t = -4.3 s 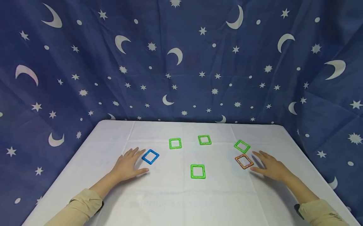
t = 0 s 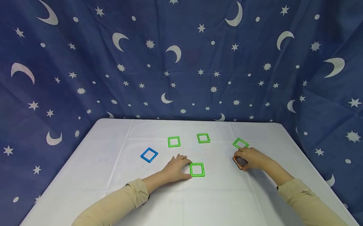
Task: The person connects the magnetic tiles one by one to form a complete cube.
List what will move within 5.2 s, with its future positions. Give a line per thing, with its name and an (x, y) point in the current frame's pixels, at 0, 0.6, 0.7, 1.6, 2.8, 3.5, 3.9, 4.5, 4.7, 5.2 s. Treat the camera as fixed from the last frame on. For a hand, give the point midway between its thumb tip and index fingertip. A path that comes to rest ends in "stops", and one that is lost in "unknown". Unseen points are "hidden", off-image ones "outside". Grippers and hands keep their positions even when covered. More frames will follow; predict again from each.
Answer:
orange and blue square magnetic tile: (240, 162) (231, 160) (229, 159) (216, 161) (206, 164) stops
right hand: (238, 164) (230, 160) (228, 159) (215, 161) (204, 164) stops

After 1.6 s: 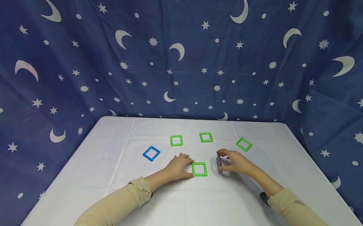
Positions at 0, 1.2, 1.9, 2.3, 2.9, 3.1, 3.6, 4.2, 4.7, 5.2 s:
orange and blue square magnetic tile: (219, 161) (208, 163) stops
left hand: (194, 169) (193, 169) (193, 169) (193, 169) (193, 165) (193, 161) (188, 151) (185, 140) (183, 138) (179, 141)
right hand: (218, 161) (206, 164) stops

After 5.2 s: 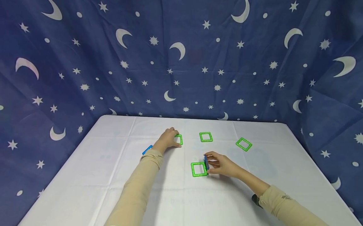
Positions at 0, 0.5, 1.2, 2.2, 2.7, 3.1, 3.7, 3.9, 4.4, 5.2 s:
orange and blue square magnetic tile: (206, 164) (206, 164) (206, 164) (207, 164) (207, 163) (206, 162) (205, 162) (206, 162) (206, 160) (200, 159)
green square magnetic tile: (177, 140) (177, 141) (175, 140) (178, 137) (185, 145) (190, 152) (197, 157) (197, 157) (196, 157) (191, 161)
left hand: (179, 140) (179, 141) (177, 138) (175, 140) (180, 145) (184, 154) (191, 160) (193, 159) (194, 158) (191, 161)
right hand: (205, 163) (205, 164) (204, 163) (206, 163) (205, 163) (205, 162) (204, 161) (204, 161) (204, 159) (200, 158)

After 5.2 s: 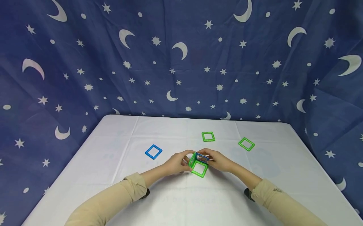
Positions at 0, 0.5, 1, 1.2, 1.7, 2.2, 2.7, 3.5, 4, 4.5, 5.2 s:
right hand: (202, 157) (201, 158) (198, 156) (198, 156) (201, 156) (207, 149) (205, 140) (206, 137) (206, 138) (208, 139) (210, 139)

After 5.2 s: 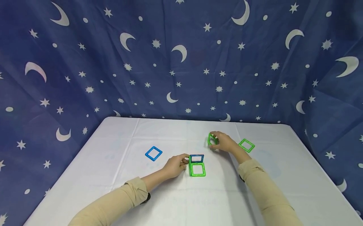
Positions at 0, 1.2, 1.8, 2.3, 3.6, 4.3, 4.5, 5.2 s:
green square magnetic tile: (197, 169) (197, 169) (197, 169) (198, 169) (197, 168) (194, 168) (194, 168) (191, 172)
orange and blue square magnetic tile: (196, 158) (196, 159) (196, 159) (196, 158) (196, 157) (190, 158) (189, 159) (183, 170)
green square magnetic tile: (190, 165) (190, 165) (190, 165) (190, 165) (189, 165) (187, 168) (188, 170) (191, 179)
green square magnetic tile: (213, 141) (209, 152) (208, 156) (207, 160) (204, 163) (200, 161) (198, 159) (190, 162)
left hand: (188, 161) (187, 161) (188, 162) (189, 162) (188, 159) (185, 161) (184, 163) (181, 172)
right hand: (210, 140) (208, 151) (207, 156) (206, 160) (203, 162) (199, 159) (197, 158) (188, 160)

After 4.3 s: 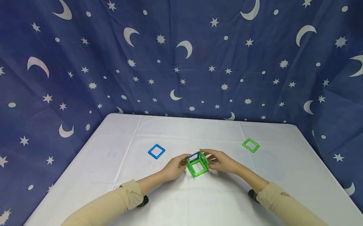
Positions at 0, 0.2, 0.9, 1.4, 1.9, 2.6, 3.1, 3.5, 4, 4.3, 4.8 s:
orange and blue square magnetic tile: (193, 158) (192, 159) (186, 170) stops
green square magnetic tile: (191, 167) (192, 169) (194, 179) stops
green square magnetic tile: (204, 161) (202, 159) (194, 162) stops
blue square magnetic tile: (157, 151) (157, 151) (157, 151) (157, 151) (157, 151) (157, 151) (162, 149) (174, 147) (188, 147) (198, 146) (199, 146)
left hand: (188, 161) (188, 162) (184, 172) (190, 172) (189, 172) (188, 172) (188, 172) (188, 172) (184, 168) (185, 165) (191, 166)
right hand: (203, 158) (201, 157) (192, 160) (193, 155) (189, 150) (170, 148) (172, 150) (181, 149) (197, 150) (203, 151) (197, 148)

